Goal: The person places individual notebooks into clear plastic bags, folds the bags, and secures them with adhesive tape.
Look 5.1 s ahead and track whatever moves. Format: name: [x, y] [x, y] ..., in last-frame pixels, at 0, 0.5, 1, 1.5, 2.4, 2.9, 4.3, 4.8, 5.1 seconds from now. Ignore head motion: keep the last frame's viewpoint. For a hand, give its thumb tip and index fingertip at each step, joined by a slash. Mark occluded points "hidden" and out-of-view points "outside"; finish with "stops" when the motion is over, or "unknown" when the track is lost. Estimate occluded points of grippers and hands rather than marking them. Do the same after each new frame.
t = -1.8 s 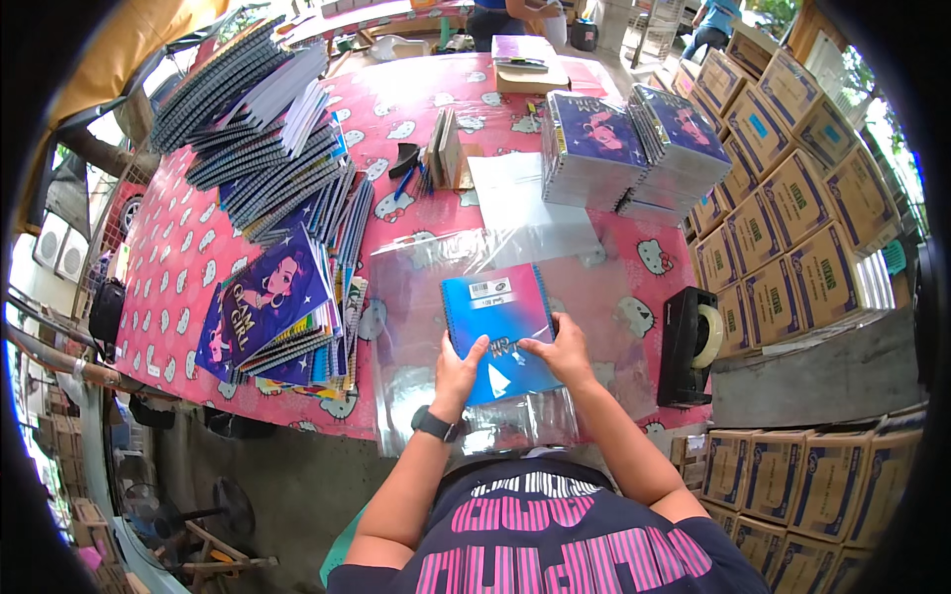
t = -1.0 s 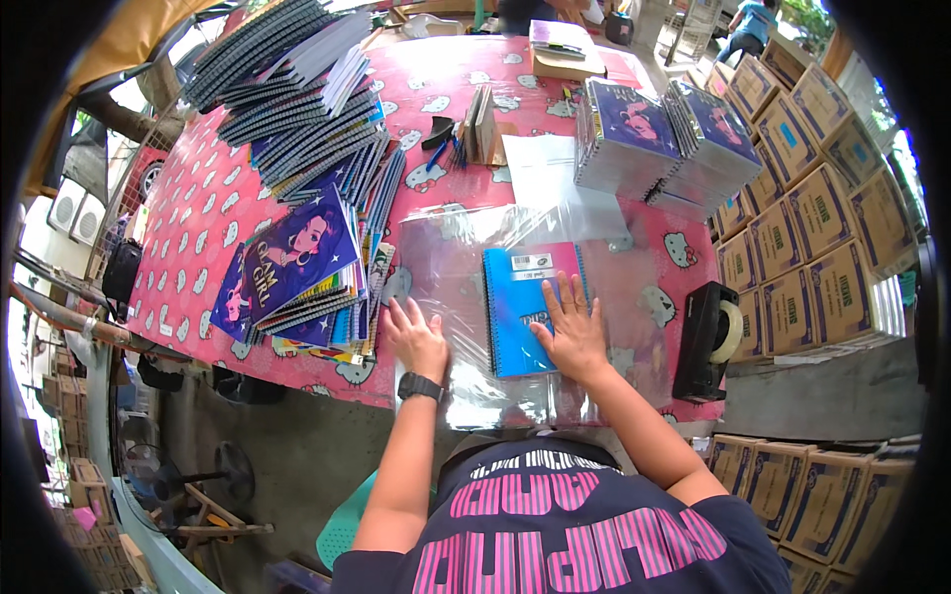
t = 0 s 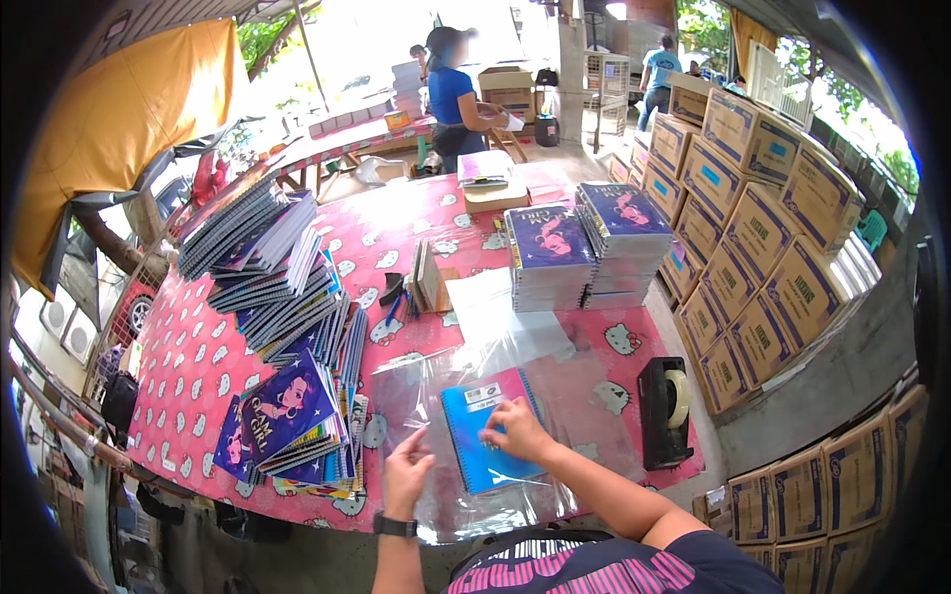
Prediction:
left hand: [430, 460]/[423, 432] [449, 419]/[434, 405] [524, 521]/[513, 488] [465, 447]/[451, 412] [504, 446]/[499, 409] [501, 444]/[496, 406] [453, 420]/[410, 404] [477, 479]/[458, 466] [475, 475]/[453, 460]
right hand: [479, 435]/[489, 424] [484, 423]/[494, 424] [488, 421]/[498, 425] [502, 444]/[490, 431] [494, 466]/[482, 432] [692, 438]/[693, 444] [552, 437]/[560, 426] [539, 461]/[545, 445] [532, 439]/[540, 413]

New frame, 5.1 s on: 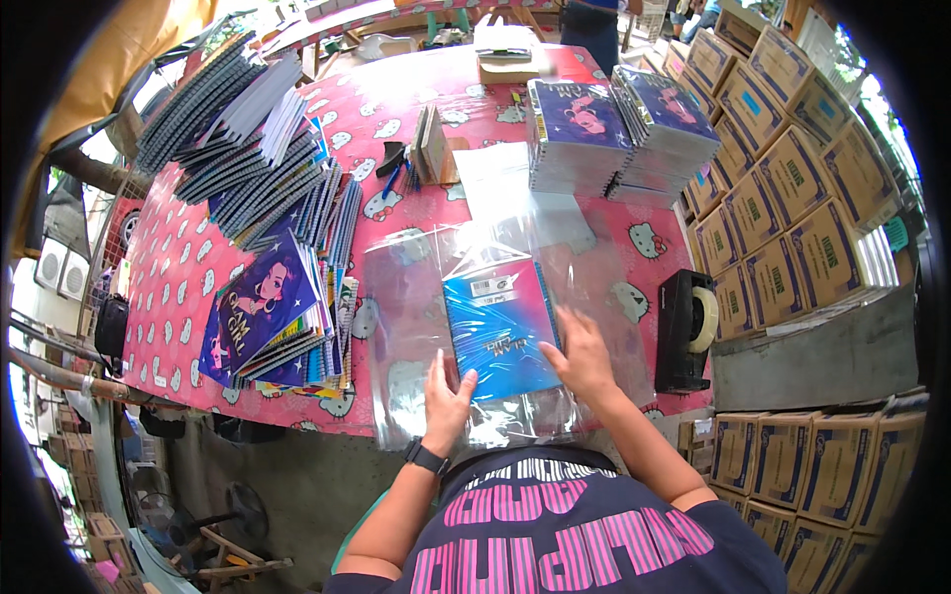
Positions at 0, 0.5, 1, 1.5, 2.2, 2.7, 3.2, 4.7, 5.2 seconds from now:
left hand: [476, 372]/[452, 352] [497, 402]/[452, 365] [477, 388]/[448, 348] [462, 382]/[451, 354] [479, 397]/[449, 351] [427, 321]/[429, 313] [468, 274]/[461, 263] [454, 263]/[456, 267] [469, 263]/[469, 262]
right hand: [545, 337]/[556, 308] [521, 268]/[531, 241] [558, 380]/[563, 362] [559, 369]/[559, 356] [554, 376]/[564, 353] [563, 283]/[562, 279] [519, 245]/[521, 244] [508, 253]/[509, 262] [513, 255]/[515, 259]

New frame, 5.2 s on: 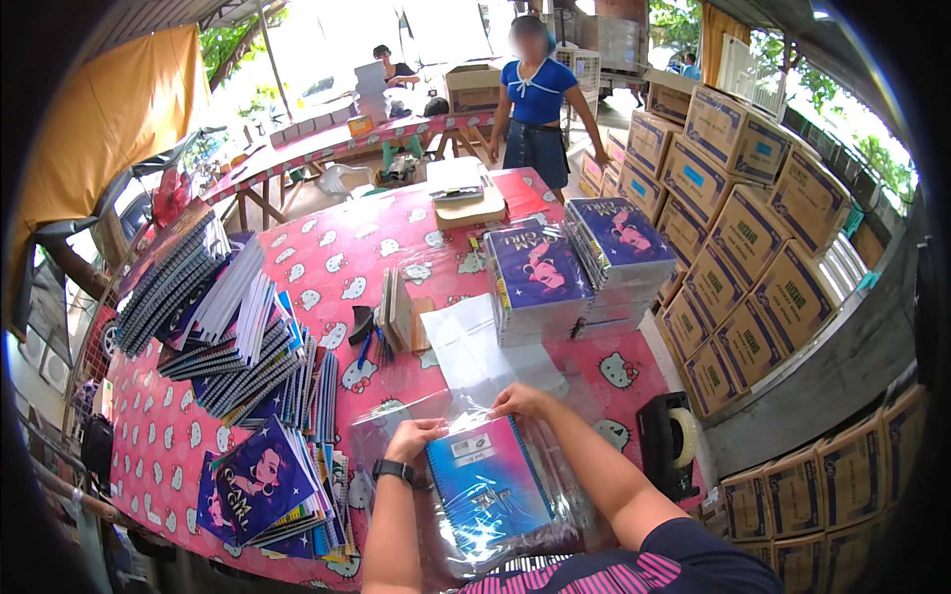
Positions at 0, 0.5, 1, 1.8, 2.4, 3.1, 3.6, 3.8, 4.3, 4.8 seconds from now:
left hand: [447, 429]/[447, 426] [443, 436]/[434, 432] [447, 436]/[445, 430] [438, 443]/[433, 441] [434, 435]/[423, 412] [445, 437]/[450, 422] [426, 430]/[412, 425] [425, 428]/[426, 429] [449, 425]/[445, 426] [444, 425]/[439, 425]
right hand: [488, 414]/[491, 415] [454, 444]/[465, 436] [462, 407]/[470, 395] [446, 437]/[446, 430] [453, 440]/[449, 436] [465, 463]/[457, 446] [502, 451]/[507, 429] [493, 414]/[495, 403] [492, 409]/[495, 407] [459, 440]/[478, 436]

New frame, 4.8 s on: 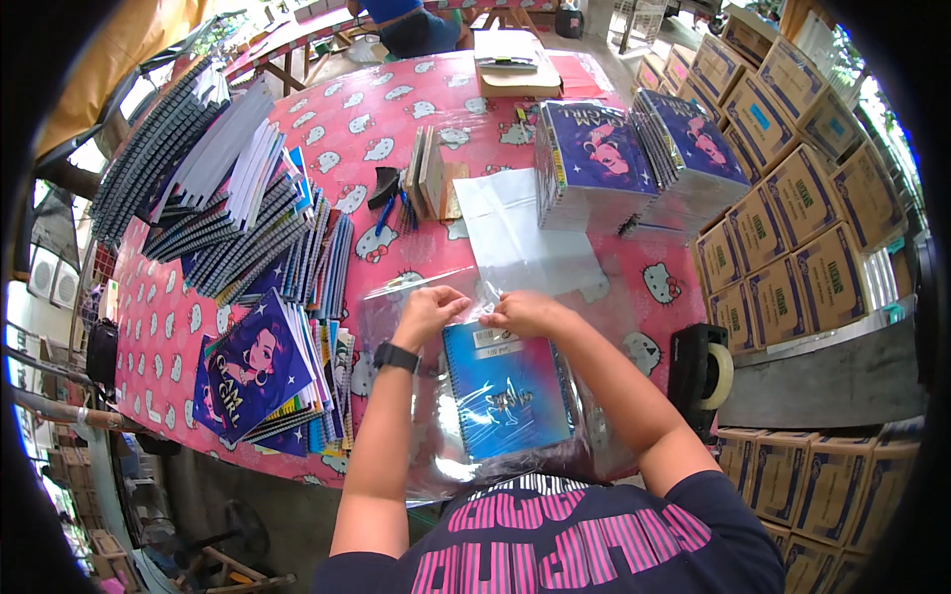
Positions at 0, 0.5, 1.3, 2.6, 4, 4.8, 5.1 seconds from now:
stack of spiral notebooks with blue and pink cover: [505, 389] [509, 382] [508, 383] [514, 380] [490, 309] [491, 346] [489, 357]
clear plastic wrapping sheet: [504, 383] [508, 376] [508, 383] [513, 383] [490, 303] [491, 334] [486, 337]
left hand: [466, 306]/[460, 306] [470, 319]/[461, 308] [472, 320]/[444, 303] [491, 345]/[490, 325] [472, 347]/[434, 289] [407, 335]/[418, 307] [414, 317]/[416, 298]
right hand: [481, 326]/[501, 323] [484, 292]/[496, 282] [489, 352]/[488, 327] [617, 412]/[612, 417] [537, 341]/[549, 275] [572, 322]/[558, 292] [554, 303]/[549, 288]

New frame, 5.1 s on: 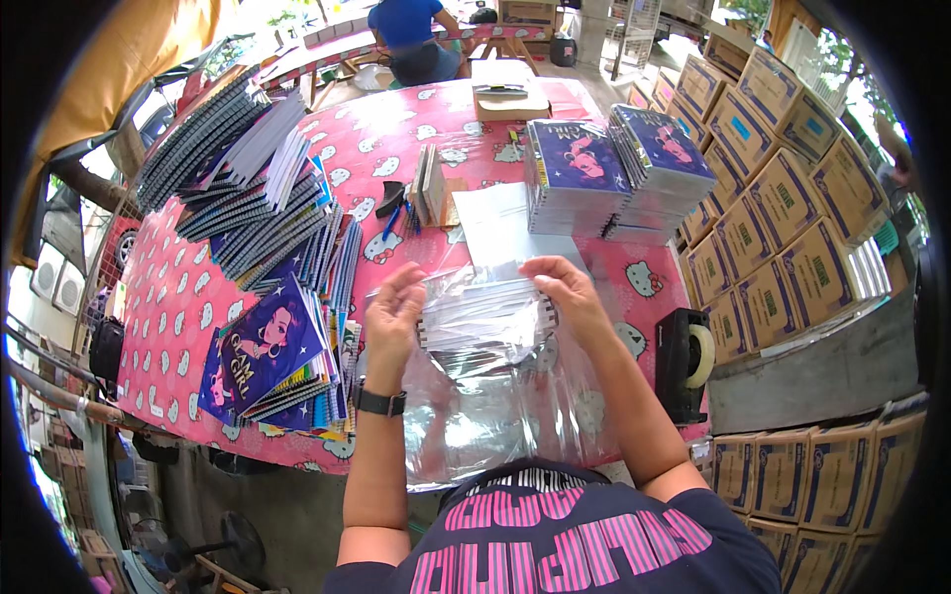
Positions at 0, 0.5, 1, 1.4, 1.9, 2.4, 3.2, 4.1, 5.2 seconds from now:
stack of spiral notebooks with blue and pink cover: [484, 330] [486, 319] [489, 316] [488, 319] [486, 321] [486, 321] [485, 320] [498, 333] [512, 340]
clear plastic wrapping sheet: [481, 312] [487, 309] [490, 304] [489, 310] [486, 313] [486, 313] [485, 313] [495, 325] [510, 333]
left hand: [419, 287]/[421, 275] [474, 355]/[469, 346] [489, 364]/[483, 355] [488, 370]/[480, 358] [451, 269]/[452, 226] [494, 231]/[480, 219] [457, 347]/[450, 349] [439, 376]/[426, 323] [470, 391]/[477, 309]
right hand: [540, 279]/[535, 268] [541, 284]/[544, 259] [533, 256]/[533, 233] [541, 337]/[534, 312] [581, 310]/[573, 281] [584, 314]/[569, 289] [531, 351]/[512, 322] [533, 382]/[480, 344] [497, 264]/[490, 234]

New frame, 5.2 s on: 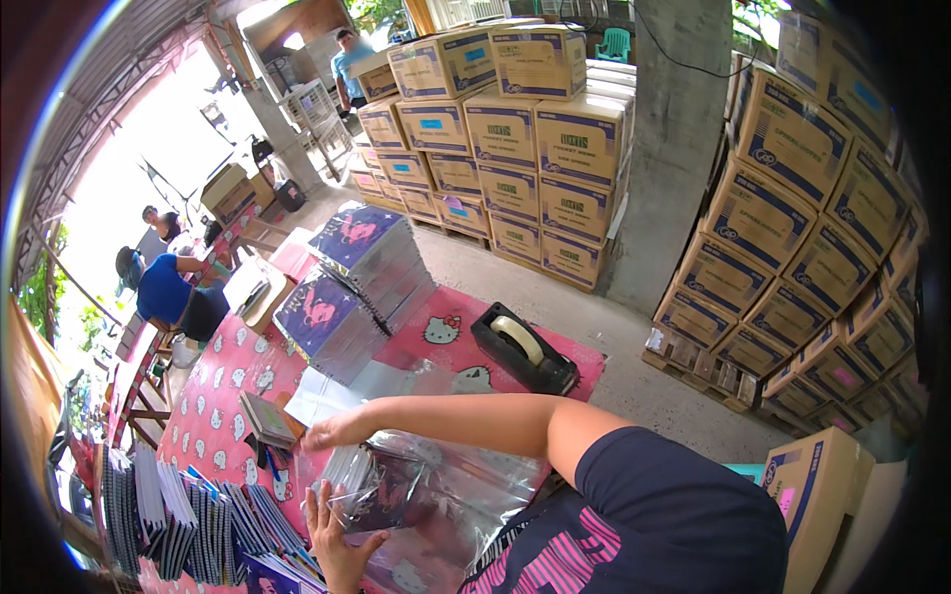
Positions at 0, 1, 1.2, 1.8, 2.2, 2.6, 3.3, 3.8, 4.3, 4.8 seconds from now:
stack of spiral notebooks with blue and pink cover: [376, 484] [357, 485] [347, 478] [353, 482] [336, 499] [350, 489] [363, 496] [356, 484] [353, 478] [384, 483]
clear plastic wrapping sheet: [373, 480] [354, 482] [347, 474] [348, 472] [327, 485] [339, 480] [349, 491] [347, 478] [354, 482] [385, 488]
left hand: [391, 535]/[338, 489] [380, 534]/[337, 488] [385, 529]/[341, 485] [382, 527]/[340, 488] [312, 489]/[282, 473] [323, 481]/[316, 473] [341, 507]/[334, 502] [328, 486]/[314, 475] [379, 515]/[375, 516] [406, 520]/[359, 521]
right hand: [311, 458]/[305, 433] [573, 389]/[577, 392] [507, 425]/[512, 430] [368, 446]/[358, 414] [299, 423]/[293, 406] [336, 478]/[274, 435] [343, 482]/[338, 475] [336, 476]/[327, 453] [388, 503]/[391, 498] [410, 496]/[407, 485]

